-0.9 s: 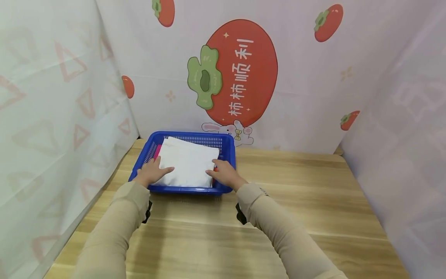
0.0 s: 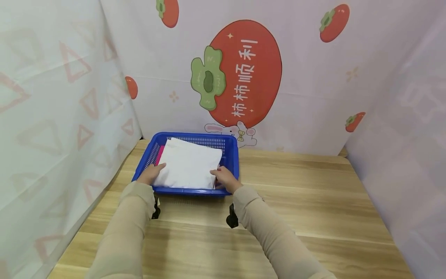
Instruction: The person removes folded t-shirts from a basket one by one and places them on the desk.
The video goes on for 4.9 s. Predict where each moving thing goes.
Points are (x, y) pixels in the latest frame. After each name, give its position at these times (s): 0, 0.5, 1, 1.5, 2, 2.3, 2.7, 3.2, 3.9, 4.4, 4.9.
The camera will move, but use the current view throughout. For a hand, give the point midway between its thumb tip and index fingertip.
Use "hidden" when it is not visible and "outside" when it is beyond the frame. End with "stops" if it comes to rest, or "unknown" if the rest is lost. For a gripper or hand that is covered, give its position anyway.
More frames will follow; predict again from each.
folded white t-shirt: (188, 164) (188, 164) (188, 164) (189, 164) (189, 164) (189, 164) (188, 163) (189, 163) (202, 163) (208, 164) (224, 164)
left hand: (157, 165) (158, 166) (158, 167) (164, 166) (166, 167) (165, 165) (163, 160) (164, 157) (175, 155) (179, 152) (195, 150)
right hand: (212, 172) (211, 172) (214, 169) (210, 170) (207, 172) (209, 172) (209, 169) (213, 164) (232, 162) (238, 162) (254, 162)

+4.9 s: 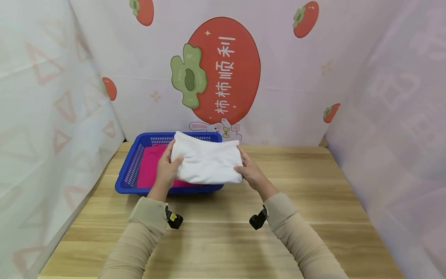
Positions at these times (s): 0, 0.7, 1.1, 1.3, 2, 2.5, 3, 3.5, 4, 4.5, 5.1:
folded white t-shirt: (207, 160) (240, 168) (256, 168) (260, 170) (262, 167) (261, 172) stops
left hand: (178, 148) (213, 152) (230, 153) (236, 155) (238, 154) (238, 161) (238, 163) (236, 164) (237, 168) (238, 166) (240, 163)
right hand: (236, 157) (268, 166) (283, 167) (286, 168) (284, 163) (284, 167) (285, 173) (284, 173) (284, 176) (286, 177) (277, 169)

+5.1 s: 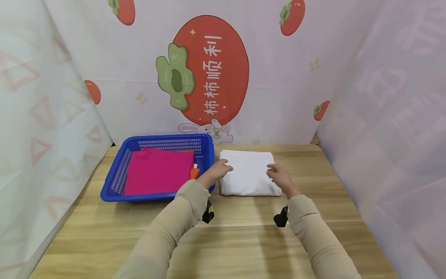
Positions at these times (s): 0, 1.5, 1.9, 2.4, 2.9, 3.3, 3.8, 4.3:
left hand: (231, 165) (187, 172) (174, 174) (160, 174) (147, 172) (138, 173) (136, 177) (134, 176)
right hand: (268, 169) (220, 172) (210, 172) (201, 173) (190, 172) (189, 172) (185, 178) (182, 180)

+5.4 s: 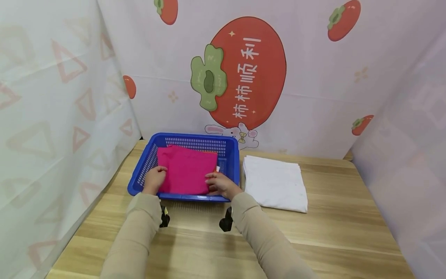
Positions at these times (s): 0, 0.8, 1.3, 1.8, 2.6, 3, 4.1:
folded pink t-shirt: (186, 170) (185, 170) (185, 169) (184, 169) (184, 169) (188, 167) (215, 171)
left hand: (164, 170) (160, 173) (163, 172) (165, 170) (164, 165) (167, 162) (191, 166)
right hand: (204, 180) (204, 179) (204, 175) (204, 176) (207, 170) (211, 168) (243, 172)

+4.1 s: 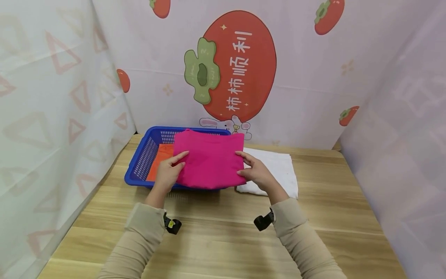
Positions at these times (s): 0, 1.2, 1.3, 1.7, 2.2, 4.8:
folded pink t-shirt: (209, 160) (264, 185) (267, 187) (288, 199) (312, 203) (326, 186)
left hand: (186, 157) (243, 178) (246, 179) (267, 188) (295, 190) (304, 190)
right hand: (236, 162) (290, 195) (292, 196) (313, 207) (338, 212) (359, 196)

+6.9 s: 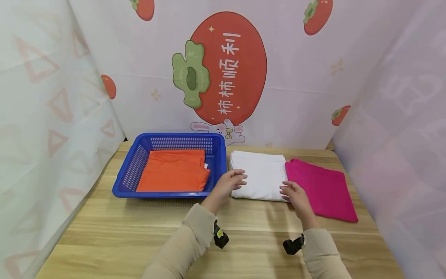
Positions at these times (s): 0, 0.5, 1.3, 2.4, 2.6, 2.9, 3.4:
left hand: (244, 174) (222, 175) (196, 176) (157, 170) (150, 169) (147, 172) (150, 175)
right hand: (284, 185) (265, 182) (233, 178) (207, 171) (202, 171) (201, 174) (199, 177)

